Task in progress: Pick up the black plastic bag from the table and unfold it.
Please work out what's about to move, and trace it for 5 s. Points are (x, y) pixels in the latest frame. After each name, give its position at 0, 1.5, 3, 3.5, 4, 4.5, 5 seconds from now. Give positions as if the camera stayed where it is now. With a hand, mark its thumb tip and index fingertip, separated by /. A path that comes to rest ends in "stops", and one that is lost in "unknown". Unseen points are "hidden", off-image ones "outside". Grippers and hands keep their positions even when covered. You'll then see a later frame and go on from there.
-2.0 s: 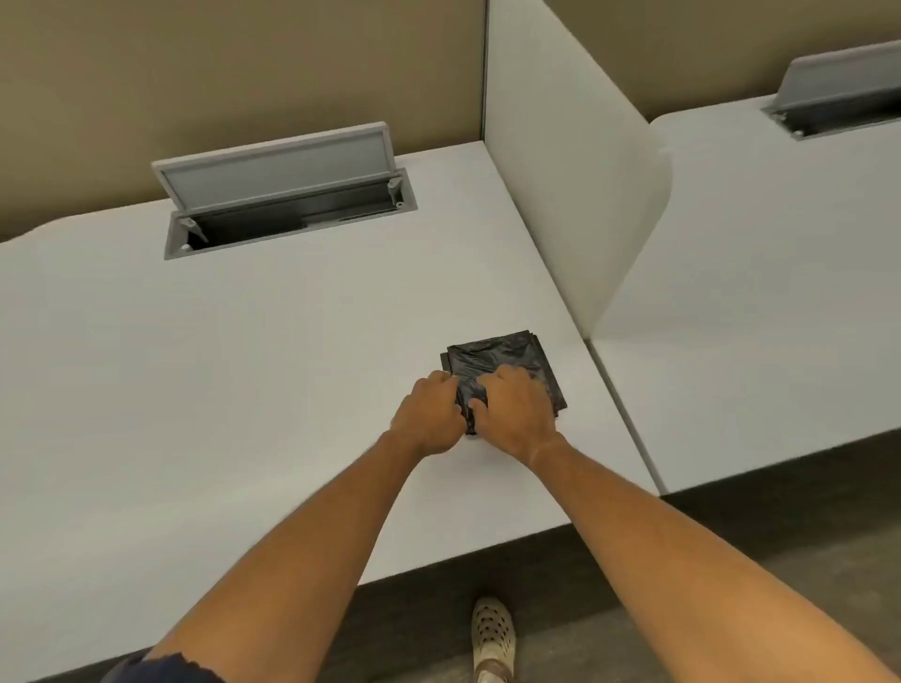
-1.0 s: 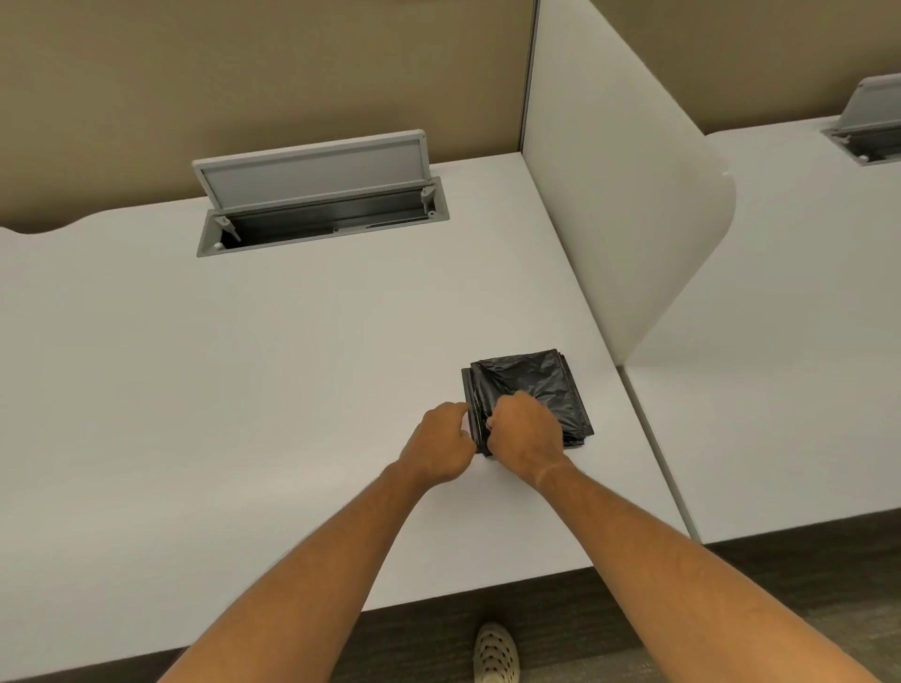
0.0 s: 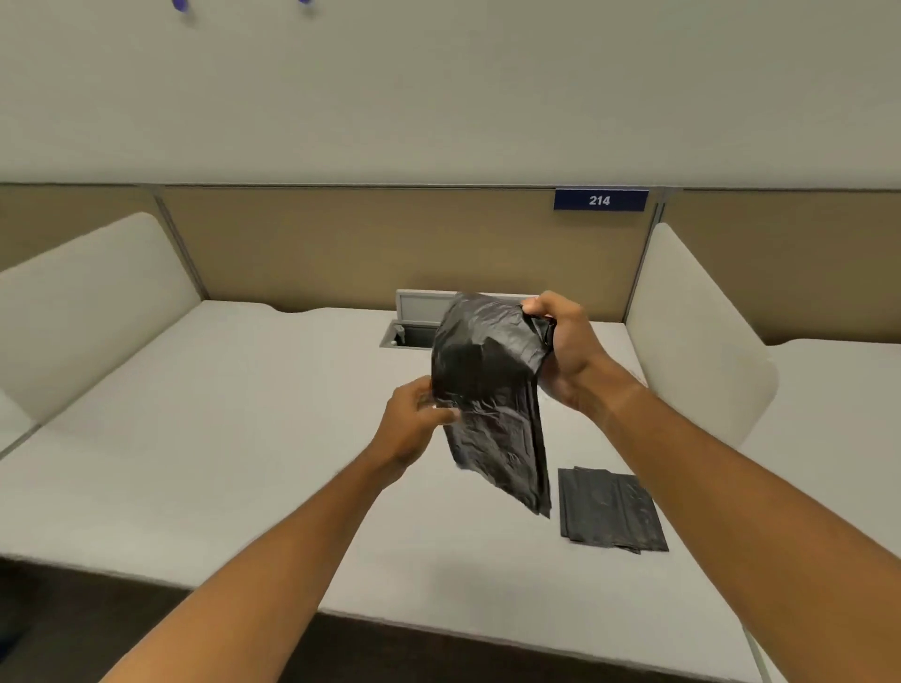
black plastic bag: (493, 394) outside (147, 647) (112, 653) (166, 631) (111, 643) outside
left hand: (463, 410)/(460, 388) (79, 584)/(107, 576) (45, 485)/(69, 482) (65, 509)/(75, 515) outside outside (29, 569)/(50, 568)
right hand: (522, 307)/(510, 315) (83, 595)/(104, 621) (313, 490)/(268, 498) (144, 561)/(151, 518) (238, 536)/(246, 514) (249, 514)/(247, 511) (156, 586)/(147, 517)

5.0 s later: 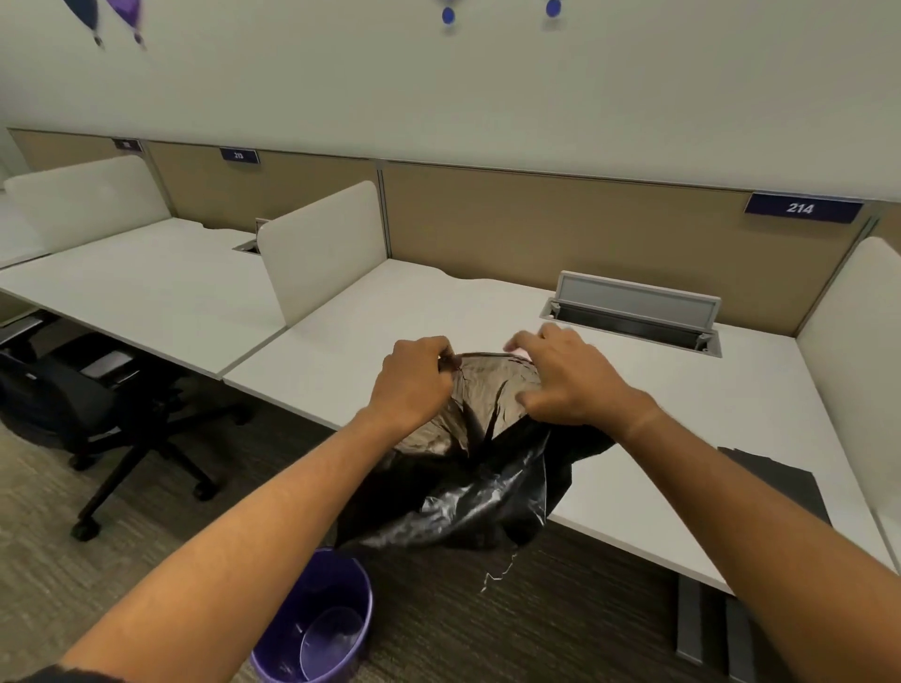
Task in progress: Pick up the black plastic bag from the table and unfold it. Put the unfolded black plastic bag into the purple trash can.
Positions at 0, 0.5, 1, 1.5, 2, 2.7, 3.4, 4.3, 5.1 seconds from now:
black plastic bag: (472, 465) (449, 473) (385, 516) (291, 567) (224, 577) (288, 594) (305, 599) stops
left hand: (449, 363)/(453, 367) (377, 353)/(397, 343) (268, 411)/(289, 392) (150, 532)/(163, 528) (121, 573)/(132, 564) (213, 614)/(215, 607) (225, 617)/(225, 629) (242, 630)/(235, 640) (252, 654)/(251, 655)
right hand: (521, 389)/(510, 351) (518, 610)/(488, 556) (451, 471)/(504, 412) (374, 478)/(367, 486) (293, 495)/(298, 510) (337, 542)/(343, 550) (351, 537)/(356, 552) (359, 554)/(357, 562) (361, 580)/(365, 577)

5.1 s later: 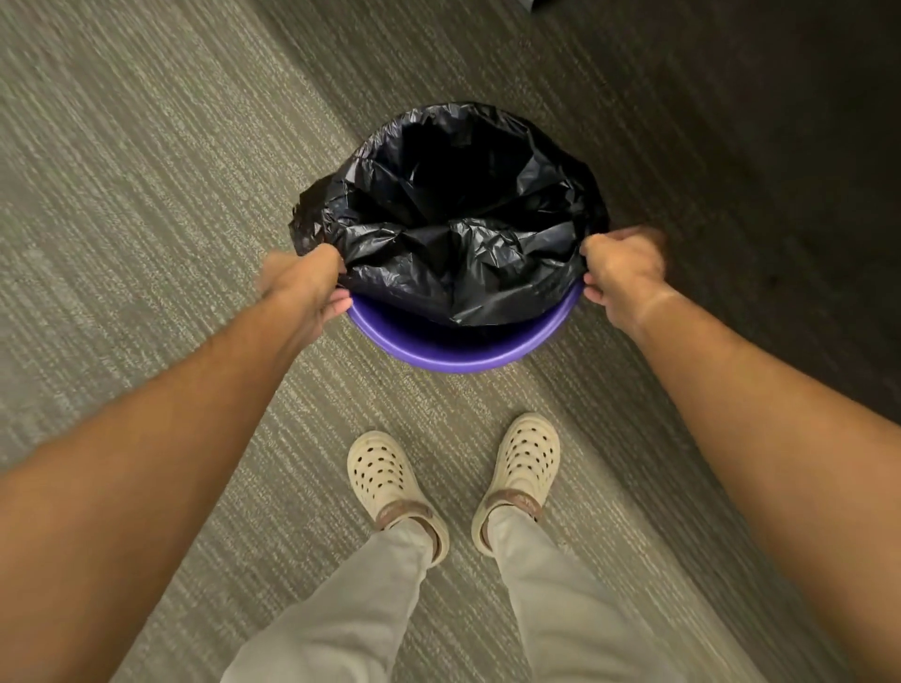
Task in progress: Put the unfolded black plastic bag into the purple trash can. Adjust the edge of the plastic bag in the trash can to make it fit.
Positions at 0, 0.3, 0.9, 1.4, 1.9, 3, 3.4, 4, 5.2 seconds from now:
black plastic bag: (456, 218) (460, 226) (460, 245) (459, 233) (463, 242) (460, 242) (462, 241) (462, 252) (465, 258)
left hand: (338, 267)/(336, 265) (338, 280)/(318, 273) (340, 355)/(333, 328) (375, 355)/(375, 341) (396, 371)/(379, 346) (324, 247)/(355, 252) (317, 161)/(320, 170) (377, 154)/(380, 128) (413, 312)/(400, 255)
right hand: (584, 240)/(599, 238) (590, 269)/(588, 256) (599, 335)/(589, 299) (563, 328)/(577, 310) (557, 361)/(569, 349) (591, 194)/(582, 230) (585, 122)/(576, 156) (472, 98)/(492, 122) (482, 312)/(481, 255)

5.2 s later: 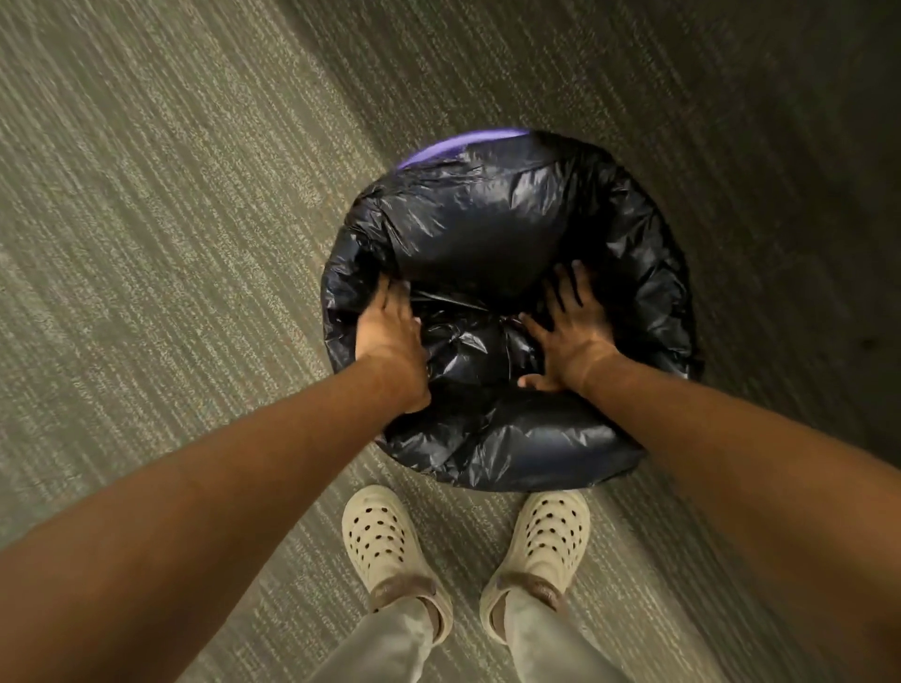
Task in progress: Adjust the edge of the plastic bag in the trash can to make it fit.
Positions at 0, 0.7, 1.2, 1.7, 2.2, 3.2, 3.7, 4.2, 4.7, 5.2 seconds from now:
black plastic bag: (500, 310) (498, 344) (503, 317) (495, 338) (524, 293) (527, 305) (526, 308) (534, 306) (541, 303) (531, 305)
left hand: (431, 379)/(419, 302) (448, 291)/(443, 211) (424, 182)/(422, 150) (430, 202)/(407, 118) (369, 288)/(402, 191) (372, 292)/(401, 194) (371, 287)/(403, 195) (371, 285)/(403, 191) (377, 295)/(403, 193) (367, 286)/(398, 193)
right hand: (516, 376)/(518, 302) (485, 242)/(484, 223) (482, 139)/(510, 155) (485, 195)/(492, 136) (435, 358)/(445, 288) (475, 334)/(483, 272) (417, 346)/(428, 309) (483, 306)/(475, 285) (471, 327)/(481, 301) (448, 370)/(461, 306)

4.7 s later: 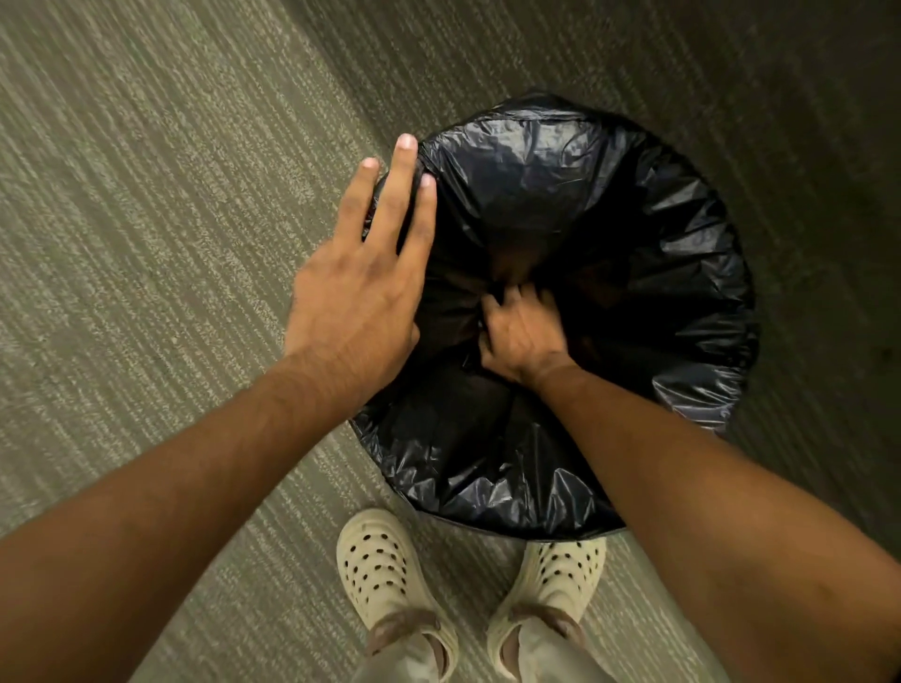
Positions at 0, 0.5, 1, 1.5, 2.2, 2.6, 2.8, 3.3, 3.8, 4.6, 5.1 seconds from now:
black plastic bag: (570, 313) (557, 314) (542, 337) (533, 329) (533, 330) (536, 329) (536, 326) (532, 321) (533, 318) (539, 324) (529, 314)
left hand: (391, 305)/(424, 184) (379, 294)/(418, 184) (430, 160)/(418, 88) (408, 151)/(406, 182) (327, 292)/(338, 297) (332, 330)/(374, 332) (393, 493)/(376, 443) (453, 524)/(391, 465) (450, 510)/(413, 473) (383, 500)/(401, 475) (386, 477)/(420, 446)
right hand: (483, 337)/(493, 308) (456, 384)/(468, 313) (643, 82)/(632, 75) (574, 128)/(591, 154) (768, 291)/(741, 299) (775, 340)/(719, 352) (683, 499)/(705, 453) (645, 497)/(652, 466) (644, 485)/(653, 460) (694, 460)/(654, 443) (691, 422)/(636, 412)

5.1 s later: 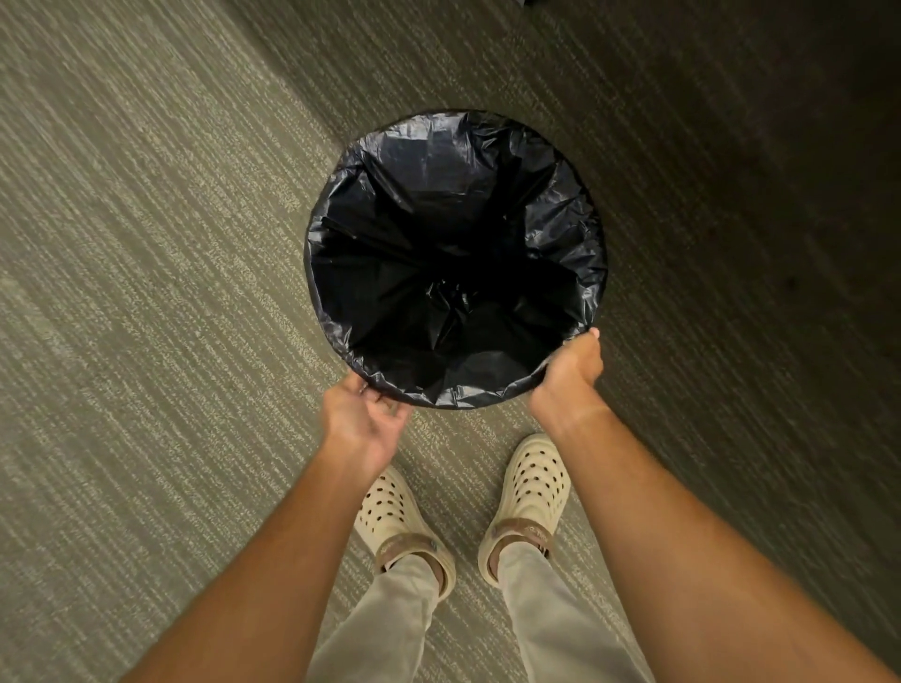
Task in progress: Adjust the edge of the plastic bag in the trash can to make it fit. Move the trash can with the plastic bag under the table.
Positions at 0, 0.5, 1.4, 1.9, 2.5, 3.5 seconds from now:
black plastic bag: (456, 260) (452, 270) (468, 273) (620, 92) outside outside
purple trash can: (456, 260) (452, 269) (471, 272) (630, 84) outside outside
left hand: (363, 385)/(387, 365) (293, 263)/(316, 272) (331, 278)/(317, 259) (430, 106)/(464, 68) outside outside
right hand: (585, 328)/(554, 332) (610, 206)/(597, 226) (595, 284)/(608, 257) (775, 110)/(796, 86) (769, 42)/(777, 14) (721, 76)/(763, 32)

